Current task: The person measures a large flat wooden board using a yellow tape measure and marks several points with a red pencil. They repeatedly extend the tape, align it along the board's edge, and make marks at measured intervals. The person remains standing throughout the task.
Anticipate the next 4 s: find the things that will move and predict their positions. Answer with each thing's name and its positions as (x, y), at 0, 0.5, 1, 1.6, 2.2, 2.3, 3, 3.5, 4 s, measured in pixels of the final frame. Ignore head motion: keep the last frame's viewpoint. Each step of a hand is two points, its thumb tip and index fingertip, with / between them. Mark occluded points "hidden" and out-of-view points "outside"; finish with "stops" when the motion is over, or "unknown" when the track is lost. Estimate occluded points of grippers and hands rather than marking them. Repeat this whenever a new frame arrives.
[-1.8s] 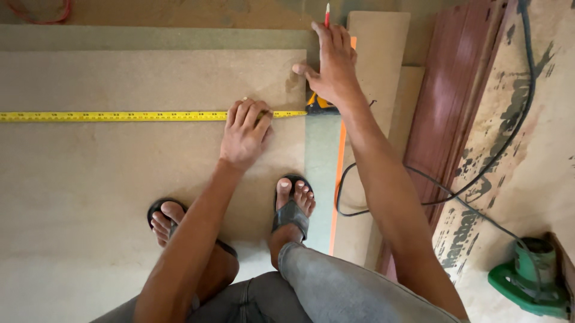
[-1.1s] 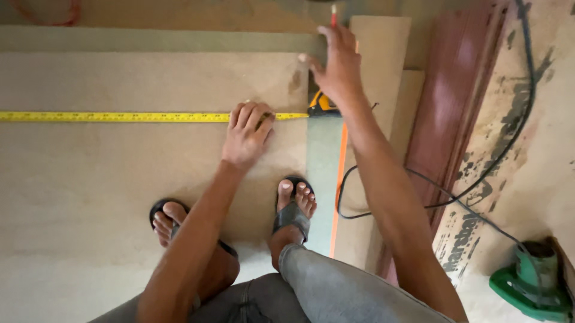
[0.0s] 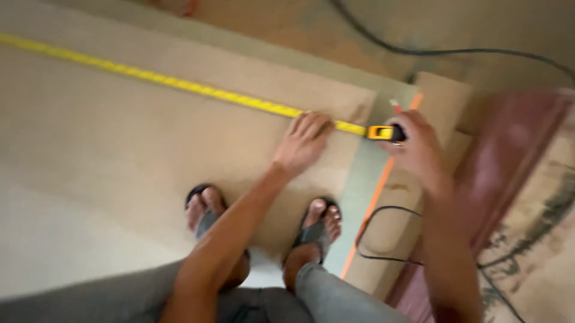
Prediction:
yellow and black tape measure: (385, 133) (383, 128) (382, 124) (382, 119) (381, 110) stops
red pencil: (398, 109) (396, 104) (408, 112) (382, 131) (371, 123) stops
left hand: (324, 143)/(333, 126) (320, 137)/(328, 118) (318, 139)/(329, 116) (318, 138)/(329, 113) stops
right hand: (381, 143)/(393, 124) (377, 138)/(387, 119) (383, 126)/(399, 98) (374, 121)/(375, 107) (359, 119)/(358, 113) stops

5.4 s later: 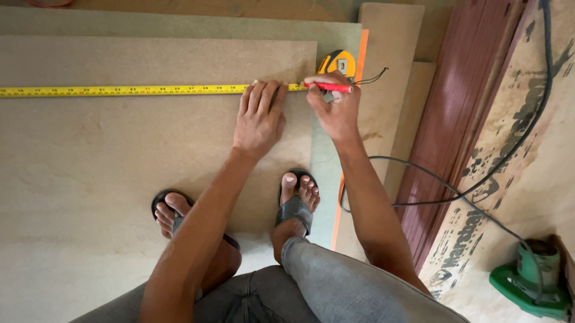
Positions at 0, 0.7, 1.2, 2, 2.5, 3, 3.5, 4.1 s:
yellow and black tape measure: (338, 65) (337, 64) (337, 65) (336, 66) (339, 64) (328, 73) (331, 78) (339, 87)
red pencil: (329, 87) (329, 86) (328, 86) (327, 86) (339, 87) (341, 61) (347, 64) (357, 73)
right hand: (314, 88)/(310, 79) (313, 87)/(309, 78) (313, 85)/(309, 75) (311, 87)/(308, 79) (326, 77)/(321, 62) (326, 93)/(323, 51) (331, 93)/(333, 62) (337, 98)/(345, 70)

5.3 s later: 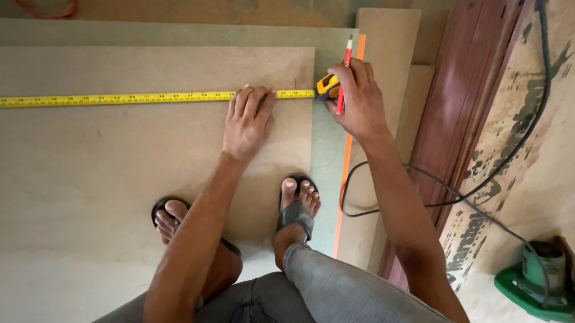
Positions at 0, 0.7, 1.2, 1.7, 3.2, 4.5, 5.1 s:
yellow and black tape measure: (328, 87) (326, 73) (337, 67) (336, 69) (336, 74) stops
red pencil: (344, 76) (362, 70) (323, 87) (327, 86) (323, 91) stops
right hand: (330, 102)/(332, 71) (342, 59)/(349, 49) (311, 81)/(307, 74) (309, 90)/(305, 82) stops

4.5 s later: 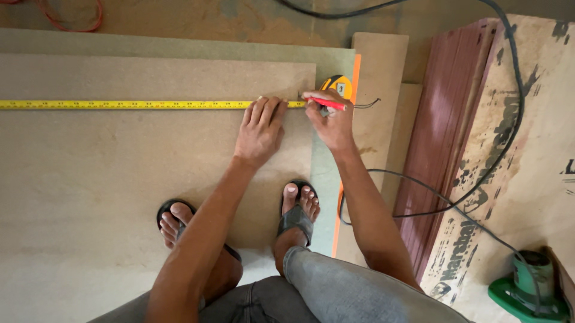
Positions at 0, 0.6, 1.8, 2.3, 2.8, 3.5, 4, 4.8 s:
yellow and black tape measure: (337, 87) (336, 88) (331, 81) (335, 80) (336, 79) (337, 91) (327, 112) (187, 122)
red pencil: (324, 102) (325, 103) (351, 83) (350, 82) (357, 72) (357, 86) (349, 104) hidden
left hand: (279, 128)/(284, 100) (279, 127)/(284, 100) (277, 121)/(282, 97) (278, 122)/(283, 96) (278, 120)/(282, 94) (276, 123)/(281, 102) (283, 112)/(302, 106) (156, 115)/(175, 107)
right hand: (311, 102)/(307, 93) (310, 103)/(307, 94) (340, 78)/(343, 59) (320, 87)/(348, 56) (328, 82)/(346, 56) (332, 94)/(345, 80) (322, 108)/(334, 100) (376, 262)/(311, 233)

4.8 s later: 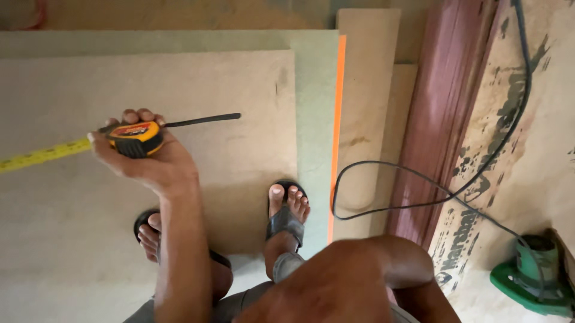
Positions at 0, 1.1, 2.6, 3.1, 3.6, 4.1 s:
yellow and black tape measure: (136, 139) (227, 118) (228, 115) (233, 129) (229, 123) (195, 117)
red pencil: hidden (318, 68) (309, 57) (311, 77) (312, 89) (252, 99)
left hand: (95, 137)/(118, 124) (216, 104)/(229, 100) (217, 105)/(236, 105) (219, 113)/(235, 110) (216, 107)/(233, 105) (165, 106)/(186, 96)
right hand: (330, 320)/(256, 282) (280, 90)/(318, 54) (275, 80)/(309, 43) (279, 94)/(310, 55) (281, 106)/(310, 66) (260, 134)/(250, 101)

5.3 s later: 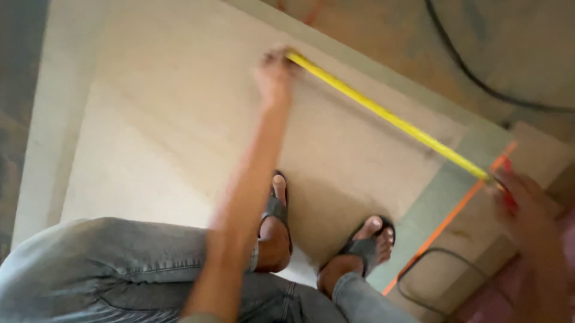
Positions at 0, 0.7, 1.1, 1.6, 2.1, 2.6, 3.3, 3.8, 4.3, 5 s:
yellow and black tape measure: (499, 187) (378, 115) (423, 134) (422, 138) (422, 143) (463, 160) (456, 154) (451, 144) (456, 141) (460, 139)
red pencil: (509, 184) (386, 104) (446, 121) (450, 123) (453, 126) (497, 148) (492, 146) (508, 139) (453, 157) (450, 144)
left hand: (285, 51)/(288, 54) (282, 56)/(292, 65) (254, 37)/(263, 50) (254, 40)/(262, 52) (252, 43)/(257, 57) (358, 129)/(364, 116) (389, 147)/(400, 129) stops
right hand: (495, 191)/(496, 179) (374, 114)/(377, 102) (415, 129)/(433, 116) (417, 134)/(437, 119) (417, 136)/(438, 123) (458, 152)/(485, 143) (458, 144)/(483, 138) (498, 131)/(505, 122) (446, 145)/(448, 138) (438, 136)/(439, 129)

